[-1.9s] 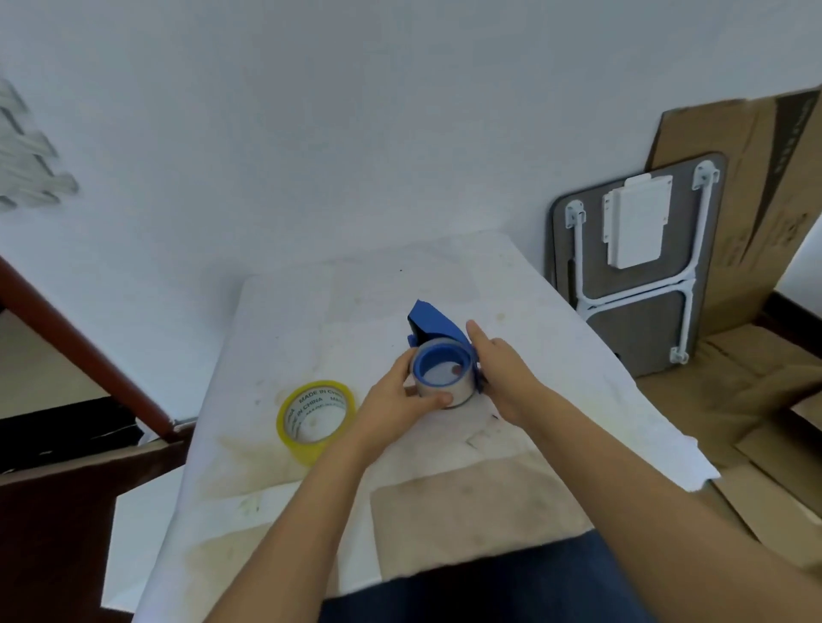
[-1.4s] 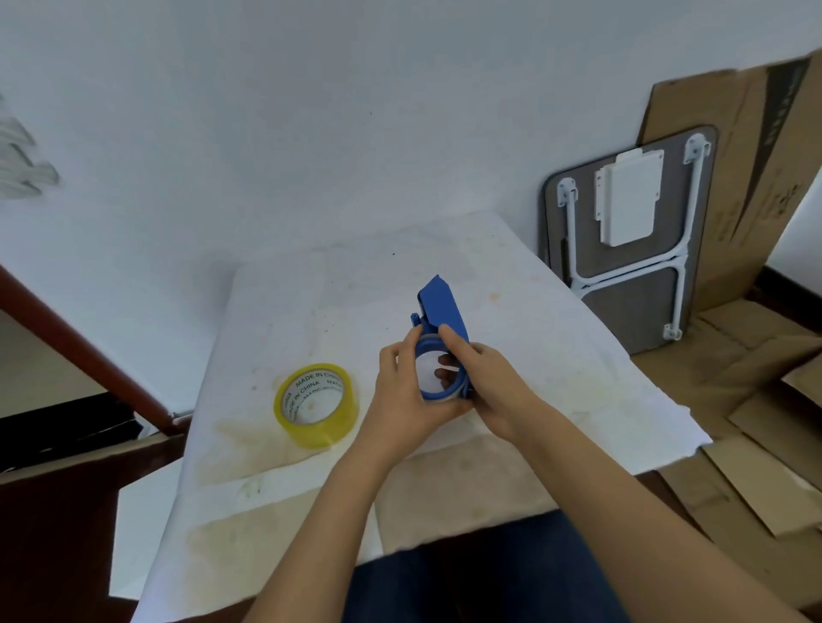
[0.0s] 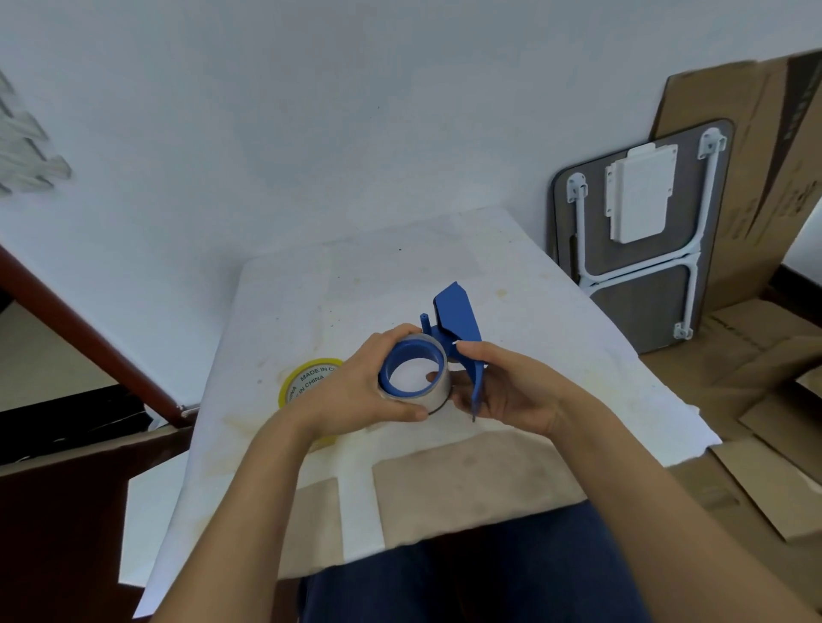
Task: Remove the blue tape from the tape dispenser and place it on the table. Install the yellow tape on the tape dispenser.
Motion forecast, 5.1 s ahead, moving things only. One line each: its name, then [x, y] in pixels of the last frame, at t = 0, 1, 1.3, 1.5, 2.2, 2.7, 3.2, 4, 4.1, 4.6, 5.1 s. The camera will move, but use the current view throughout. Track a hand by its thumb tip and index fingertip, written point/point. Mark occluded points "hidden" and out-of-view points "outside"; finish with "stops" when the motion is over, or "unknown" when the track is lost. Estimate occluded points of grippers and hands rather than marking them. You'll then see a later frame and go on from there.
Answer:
blue tape dispenser: [459, 337] [450, 308] [454, 327] [454, 330] [469, 318] [459, 324] [463, 321] [469, 325] [465, 327] [456, 332] [454, 336]
thin pale blue-grey tape roll: [415, 375] [369, 335] [349, 331] stops
yellow tape roll: [308, 389] [308, 389] [308, 389] [310, 400] [338, 372] [378, 364] [381, 341] [368, 364] [361, 371] [387, 370] [394, 375]
left hand: [425, 410]/[430, 337] [396, 347]/[365, 301] [324, 358]/[300, 332] [304, 390]/[297, 381] [341, 341]/[351, 321] [375, 346]/[375, 311] [372, 340]/[383, 318] [369, 337]/[371, 315] [370, 339]/[381, 324] [400, 324]/[408, 316] [408, 330]/[416, 328]
right hand: [455, 350]/[437, 356] [427, 320]/[462, 304] [433, 333]/[458, 328] [430, 330]/[453, 331] [448, 330]/[462, 323] [445, 344]/[445, 339] [457, 332]/[447, 330] [448, 337]/[465, 332] [444, 342]/[465, 333] [444, 351]/[451, 347] [442, 356]/[447, 348]

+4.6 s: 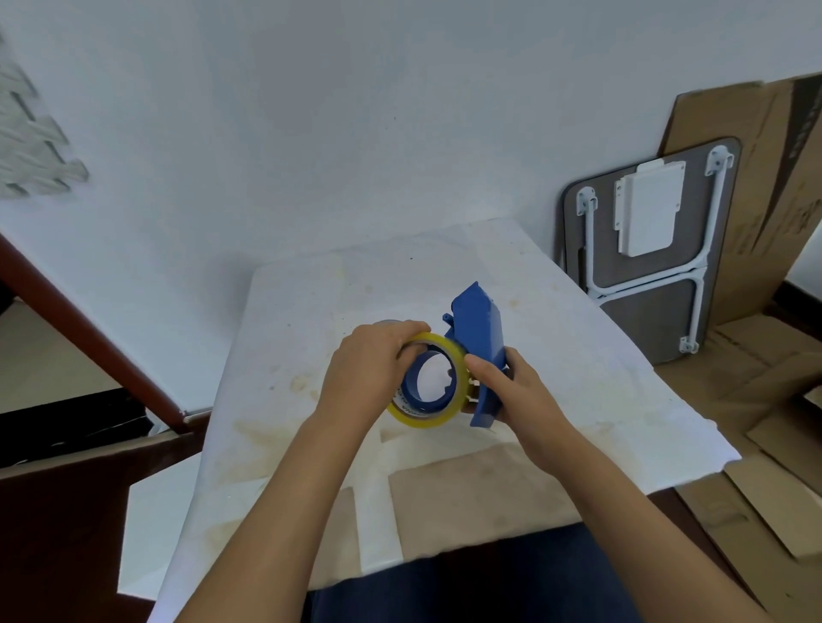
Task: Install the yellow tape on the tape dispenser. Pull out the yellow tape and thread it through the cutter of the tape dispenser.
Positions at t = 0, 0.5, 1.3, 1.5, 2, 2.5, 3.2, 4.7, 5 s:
blue tape dispenser: [477, 342] [474, 346] [488, 341] [482, 331] [451, 321] [423, 310] [421, 309] [451, 314] [457, 320]
yellow tape roll: [425, 379] [427, 382] [467, 395] [469, 388] [443, 372] [428, 354] [427, 354] [450, 366] [451, 373]
left hand: [421, 333]/[427, 325] [427, 339]/[434, 337] [454, 340]/[446, 336] [445, 343]/[452, 354] [467, 377]/[470, 361] [458, 362]/[445, 335] [459, 370]/[439, 342] [472, 373]/[468, 346] [467, 380]/[469, 360]
right hand: [467, 360]/[469, 357] [464, 366]/[465, 357] [467, 373]/[480, 344] [475, 361]/[481, 338] [492, 343]/[489, 309] [448, 353]/[450, 338] [457, 344]/[457, 356] [475, 311]/[485, 323] [482, 306]/[492, 318]

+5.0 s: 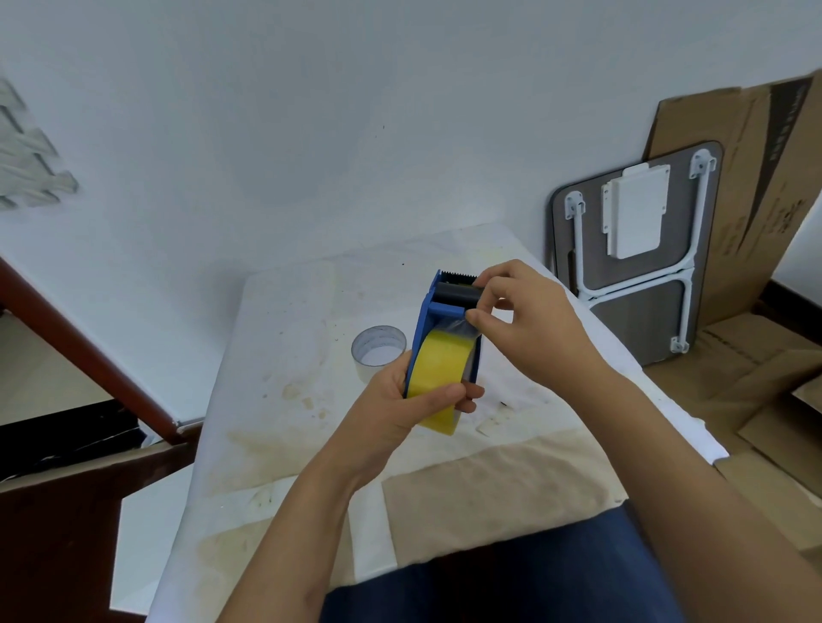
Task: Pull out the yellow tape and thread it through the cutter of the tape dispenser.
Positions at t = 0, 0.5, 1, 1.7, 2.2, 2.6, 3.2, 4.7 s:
blue tape dispenser: [446, 325] [455, 338] [458, 354] [454, 352] [451, 347] [444, 341] [448, 349] [457, 369]
yellow tape roll: [441, 378] [441, 389] [448, 407] [444, 405] [443, 395] [440, 391] [440, 399] [452, 420]
left hand: [457, 385]/[459, 365] [463, 394]/[464, 381] [465, 377]/[441, 346] [472, 390]/[457, 324] [467, 391]/[442, 312] [463, 389]/[436, 308] [464, 394]/[442, 315] [472, 359]/[447, 333]
right hand: [471, 311]/[481, 323] [472, 305]/[481, 314] [467, 314]/[478, 324] [467, 327]/[472, 324] [474, 325]/[465, 330] [453, 328]/[450, 330] [460, 315]/[463, 319] [459, 306]/[460, 311]

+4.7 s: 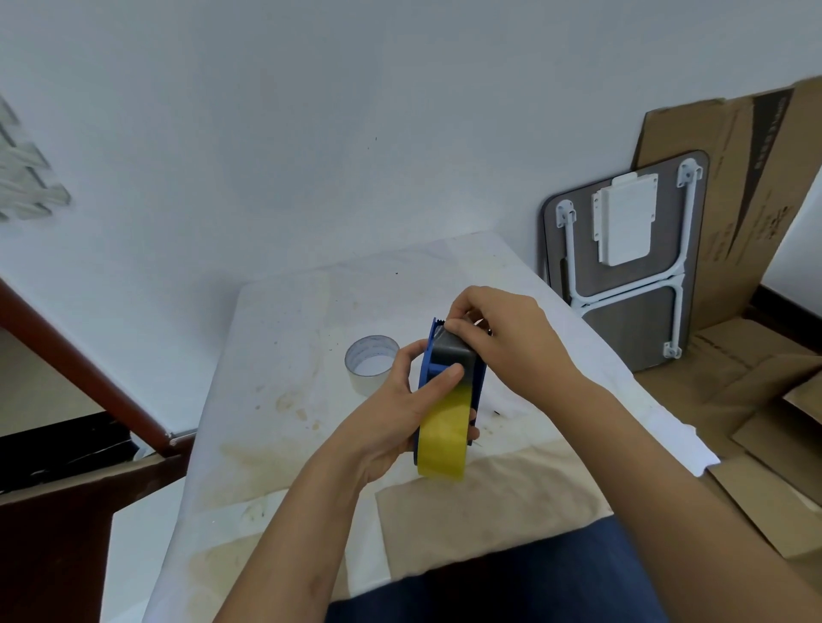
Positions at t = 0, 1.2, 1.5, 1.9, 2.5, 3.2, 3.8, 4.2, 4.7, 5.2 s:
blue tape dispenser: [450, 379] [441, 389] [439, 390] [442, 397] [433, 386] [431, 359] [418, 351] [422, 347] [448, 331] [447, 315]
thin pale blue-grey tape roll: [371, 362] [371, 362] [371, 362] [371, 362] [371, 362] [371, 362] [371, 362] [371, 362] [371, 362] [369, 333]
yellow tape roll: [444, 430] [430, 443] [430, 443] [430, 446] [424, 435] [429, 423] [425, 412] [423, 405] [437, 375] [445, 355]
left hand: [463, 369]/[440, 343] [447, 374]/[429, 355] [452, 380]/[428, 354] [448, 385]/[429, 351] [434, 390]/[420, 337] [423, 347]/[429, 330] [409, 338]/[418, 343] [410, 324]/[421, 345] [419, 357]/[399, 338] [391, 368]/[365, 315]
right hand: [450, 316]/[452, 321] [454, 318]/[454, 322] [452, 314]/[453, 320] [448, 314]/[454, 318] [435, 339]/[432, 337] [448, 337]/[416, 320] [431, 389]/[415, 317] [430, 378]/[422, 320] [449, 353]/[463, 311] [460, 331]/[464, 312]

